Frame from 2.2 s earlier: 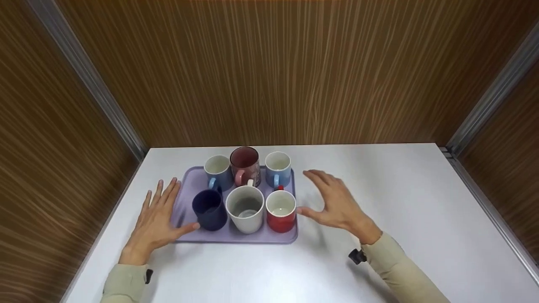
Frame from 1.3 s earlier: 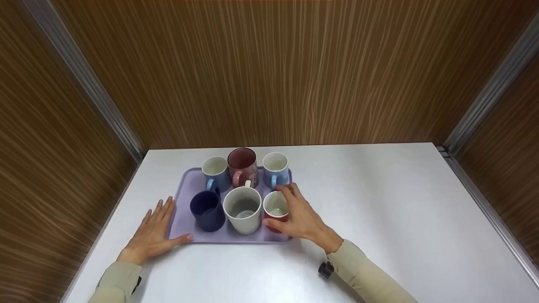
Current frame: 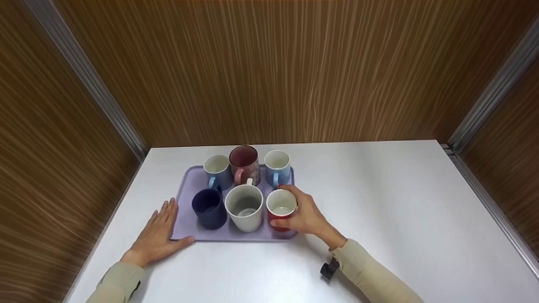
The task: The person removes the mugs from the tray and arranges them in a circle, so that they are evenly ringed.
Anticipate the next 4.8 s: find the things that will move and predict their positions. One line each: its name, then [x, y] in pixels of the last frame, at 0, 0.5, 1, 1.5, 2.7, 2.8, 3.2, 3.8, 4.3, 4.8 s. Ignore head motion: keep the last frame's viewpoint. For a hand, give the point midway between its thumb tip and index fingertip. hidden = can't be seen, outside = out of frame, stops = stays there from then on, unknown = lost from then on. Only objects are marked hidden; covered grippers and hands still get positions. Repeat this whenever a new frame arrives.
red mug with white interior: [281, 210] [293, 201] [320, 185] [346, 176] [372, 177] [372, 177] [378, 178] stops
right hand: [279, 204] [291, 194] [319, 178] [345, 168] [373, 168] [374, 168] [380, 168] [385, 170] [385, 168] [364, 162]

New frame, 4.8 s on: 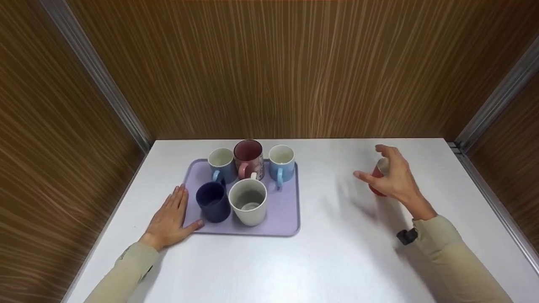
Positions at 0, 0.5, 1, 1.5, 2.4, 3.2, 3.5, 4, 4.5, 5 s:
large white mug: [248, 202] [248, 202] [248, 202] [248, 202] [249, 201] [251, 202] [264, 201] [292, 197] [329, 197] [367, 199]
right hand: [370, 159] [325, 168] [290, 184] [264, 193] [253, 197] [255, 198] [266, 198] [293, 193] [330, 191] [369, 193]

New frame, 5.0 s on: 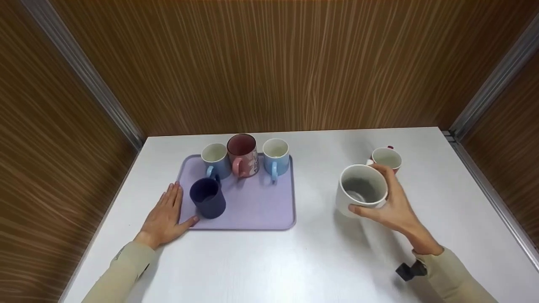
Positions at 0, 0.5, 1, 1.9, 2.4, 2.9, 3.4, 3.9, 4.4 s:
large white mug: [361, 190] [396, 189] [416, 183] stops
right hand: [363, 185] [399, 183] [420, 178] [428, 173] [425, 172] [425, 172] [416, 157] [342, 159] [288, 165]

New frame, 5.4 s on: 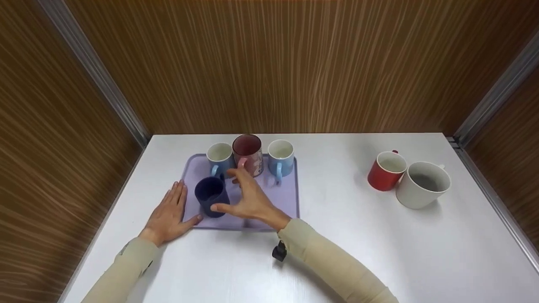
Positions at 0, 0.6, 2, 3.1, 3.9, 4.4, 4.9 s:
dark navy mug: [211, 196] [212, 195] [219, 203] [274, 212] [322, 207] [351, 209] [382, 213]
right hand: [224, 187] [217, 194] [224, 200] [275, 208] [321, 206] [354, 207] [384, 209]

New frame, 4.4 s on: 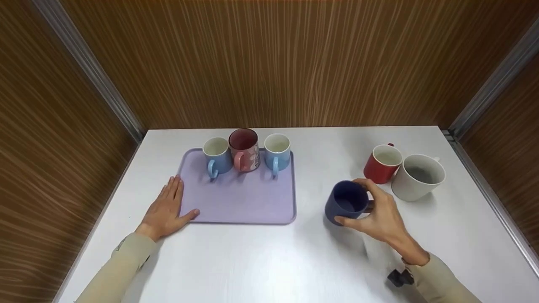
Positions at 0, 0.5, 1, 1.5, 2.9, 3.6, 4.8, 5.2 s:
dark navy mug: [347, 202] [378, 206] [399, 206] [406, 206] stops
right hand: [349, 200] [379, 201] [401, 203] [410, 203] [413, 203] [386, 178] [280, 170] [275, 168]

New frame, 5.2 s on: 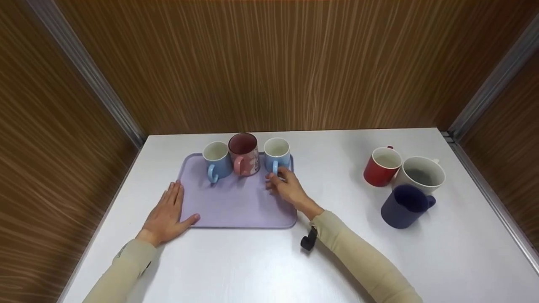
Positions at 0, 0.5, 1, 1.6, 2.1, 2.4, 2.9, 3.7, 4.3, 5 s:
light blue mug: [277, 156] [277, 157] [272, 155] [287, 152] [312, 158] [329, 163] [348, 169] [356, 172] stops
right hand: [275, 172] [278, 172] [280, 172] [297, 169] [326, 175] [342, 180] [359, 184] [366, 187] [372, 182] [355, 167]

